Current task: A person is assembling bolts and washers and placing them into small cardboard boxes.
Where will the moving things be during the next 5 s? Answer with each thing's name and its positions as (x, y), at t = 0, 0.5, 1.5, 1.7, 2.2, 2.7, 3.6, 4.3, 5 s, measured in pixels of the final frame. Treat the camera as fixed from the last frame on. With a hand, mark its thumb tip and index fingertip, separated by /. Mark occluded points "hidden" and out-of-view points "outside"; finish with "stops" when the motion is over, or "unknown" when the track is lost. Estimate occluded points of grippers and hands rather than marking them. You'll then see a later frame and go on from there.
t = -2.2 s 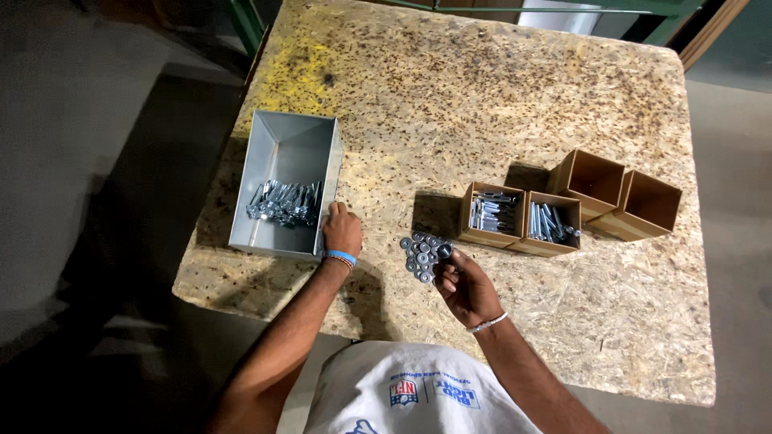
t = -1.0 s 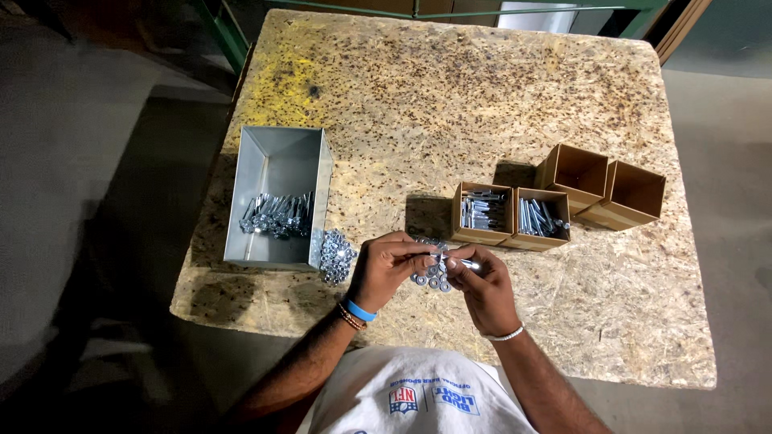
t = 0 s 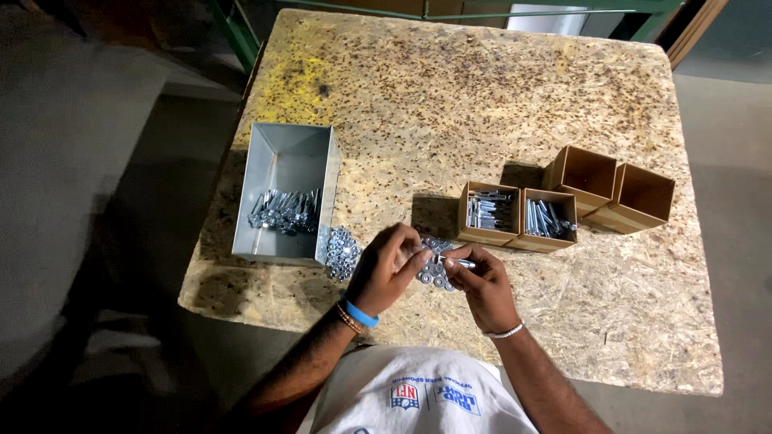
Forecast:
steel anchor bolt with washer: (456, 262) (410, 270) (301, 199) (307, 200) hidden hidden hidden hidden hidden
steel bolt: hidden hidden hidden hidden hidden hidden (578, 236) (494, 268) (463, 270)
steel anchor sleeve: hidden hidden hidden hidden hidden hidden hidden (429, 253) (446, 261)
left hand: (420, 257)/(427, 254) (402, 278)/(403, 259) (307, 200)/(308, 193) (308, 205)/(313, 198) (327, 212)/(338, 220) (457, 227)/(466, 219) (512, 199)/(509, 195) (427, 244)/(434, 224) (439, 256)/(433, 249)
right hand: (444, 262)/(444, 258) (410, 267)/(411, 272) (529, 238)/(530, 233) (543, 231)/(545, 227) (540, 231)/(544, 225) (539, 221)/(547, 215) (585, 246)/(580, 242) (479, 267)/(482, 260) (472, 271)/(471, 272)

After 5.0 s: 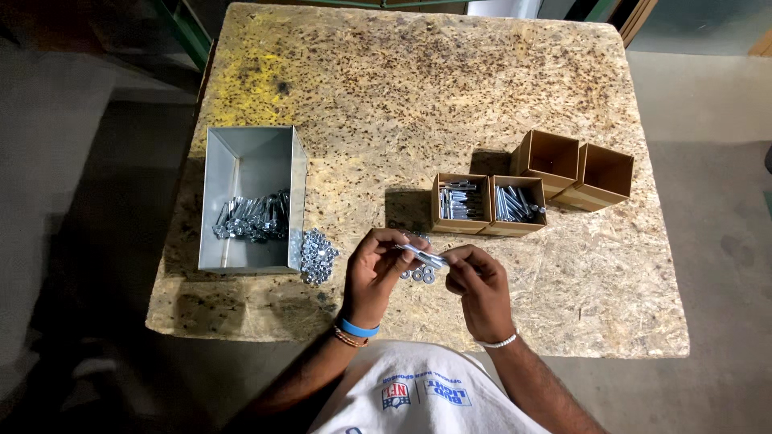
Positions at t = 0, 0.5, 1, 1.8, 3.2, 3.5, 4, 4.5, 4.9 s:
steel bolt: (434, 259) (439, 268) (462, 264) (427, 263) (443, 260) (446, 262) (448, 263) (439, 260) (397, 262)
left hand: (409, 247)/(402, 241) (434, 265)/(431, 254) (406, 279)/(397, 272) (409, 260)/(415, 252) (423, 257)/(424, 242) (424, 260)/(427, 247) (415, 259)/(427, 253) (411, 264)/(416, 259) (390, 265)/(388, 269)
right hand: (444, 259)/(443, 261) (455, 256)/(443, 249) (464, 267)/(464, 268) (423, 261)/(430, 267) (437, 262)/(437, 259) (434, 264)/(434, 259) (431, 263)/(431, 261) (424, 262)/(425, 258) (403, 264)/(402, 267)

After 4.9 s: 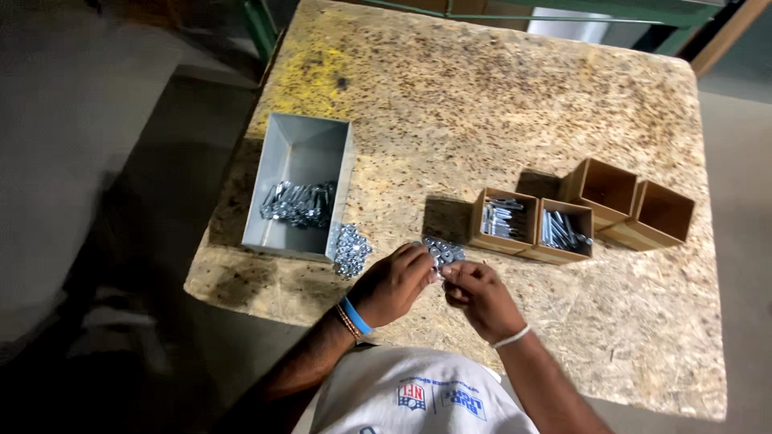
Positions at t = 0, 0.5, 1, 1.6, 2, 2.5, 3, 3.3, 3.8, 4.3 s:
steel bolt: (439, 270) (302, 187) hidden hidden hidden hidden hidden hidden hidden hidden
steel bolt: hidden hidden hidden hidden (585, 223) (580, 266) (532, 272) (501, 270) (470, 273) (489, 277)
left hand: (433, 273)/(430, 276) (295, 199)/(293, 199) (315, 217)/(319, 220) (460, 230)/(466, 231) (506, 214)/(520, 206) (513, 213)/(514, 204) (502, 263)/(503, 246) (480, 271)/(489, 261) (444, 246)/(440, 236) (415, 252)/(415, 243)
right hand: (443, 274)/(442, 276) (455, 241)/(450, 237) (577, 235)/(585, 230) (567, 224)/(567, 224) (582, 233)/(588, 227) (590, 274)/(586, 271) (535, 268)/(537, 272) (506, 268)/(509, 271) (477, 280)/(467, 272) (492, 281)/(490, 280)

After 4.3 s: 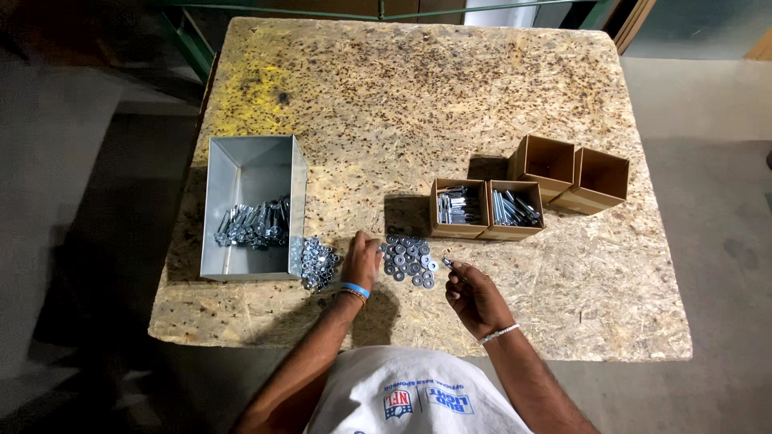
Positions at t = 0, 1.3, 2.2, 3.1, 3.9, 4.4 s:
steel bolt: (450, 264) (442, 258) (456, 266) (458, 264) (460, 255) (460, 251)
left hand: (381, 253)/(379, 243) (338, 255)/(335, 255) (426, 267)/(429, 253) (429, 260)/(429, 251) (426, 252)/(429, 241) (428, 247)/(433, 238)
right hand: (453, 267)/(452, 266) (445, 255)/(443, 261) (444, 263)/(441, 263) (447, 262)/(447, 261) (441, 257)/(443, 252) (446, 250)/(444, 252)

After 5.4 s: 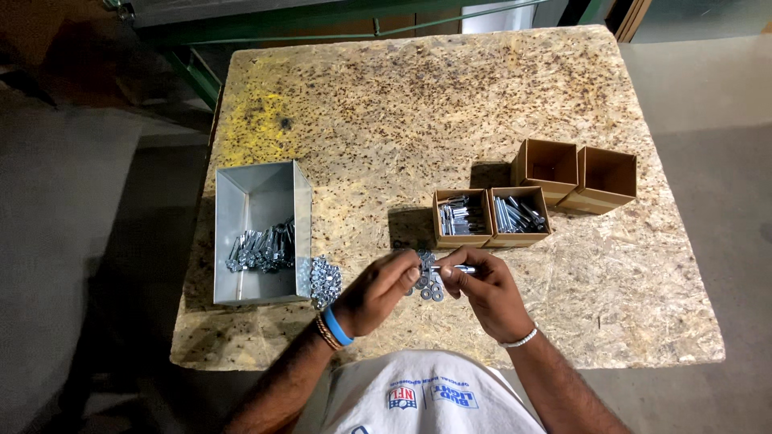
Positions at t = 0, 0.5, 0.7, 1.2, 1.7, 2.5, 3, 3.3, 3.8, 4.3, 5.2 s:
steel bolt: (451, 268) (454, 273) (454, 273) (454, 277) (453, 274) (439, 276) (304, 248) (245, 238) hidden hidden hidden
left hand: (410, 264)/(422, 280) (421, 276)/(424, 256) (416, 279)/(424, 262) (421, 282)/(426, 270) (422, 285)/(430, 265) (415, 276)/(411, 281) (297, 263)/(294, 262) (250, 248)/(246, 244) (266, 246)/(269, 241) (425, 224)/(428, 221) (454, 209)/(458, 205)
right hand: (439, 271)/(437, 271) (446, 273)/(442, 270) (449, 276)/(446, 271) (443, 280)/(442, 275) (442, 275)/(440, 273) (429, 276)/(427, 275) (389, 273)/(392, 260) (449, 245)/(448, 240) (523, 222)/(523, 215) (512, 210)/(517, 208) (542, 221)/(541, 218)

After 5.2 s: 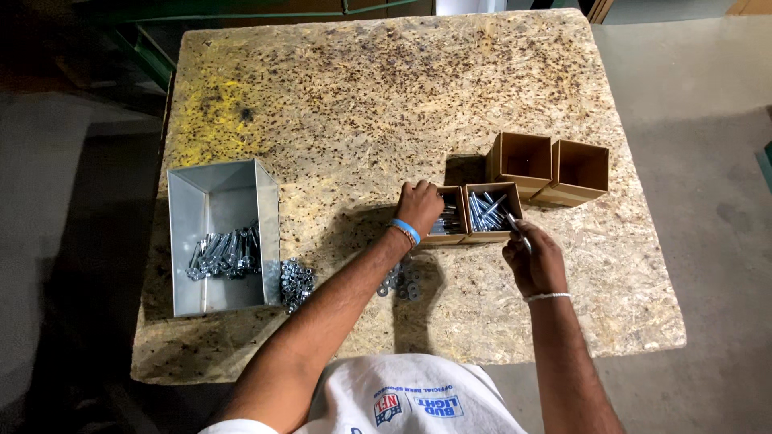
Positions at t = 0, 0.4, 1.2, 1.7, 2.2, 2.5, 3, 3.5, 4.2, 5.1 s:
steel bolt: (519, 231) (493, 240) (403, 288) (434, 277) (412, 290) (401, 284) (406, 287) (404, 287) (401, 289) (405, 294)
steel anchor sleeve: hidden (439, 220) (389, 290) hidden hidden hidden hidden hidden hidden hidden
left hand: (429, 209)/(433, 205) (430, 223)/(434, 212) (412, 295)/(406, 276) (383, 281)/(372, 275) (389, 284)/(389, 277) (369, 299)/(371, 286) (312, 282)/(310, 286) (324, 279)/(326, 273) (386, 297)/(382, 278) (379, 313)/(380, 294)
right hand: (518, 226)/(516, 222) (498, 243)/(499, 238) (414, 287)/(409, 284) (437, 280)/(435, 278) (404, 287)/(405, 286) (399, 282)/(398, 280) (407, 286)/(405, 283) (408, 285)/(405, 282) (401, 292)/(401, 288) (397, 297)/(400, 295)

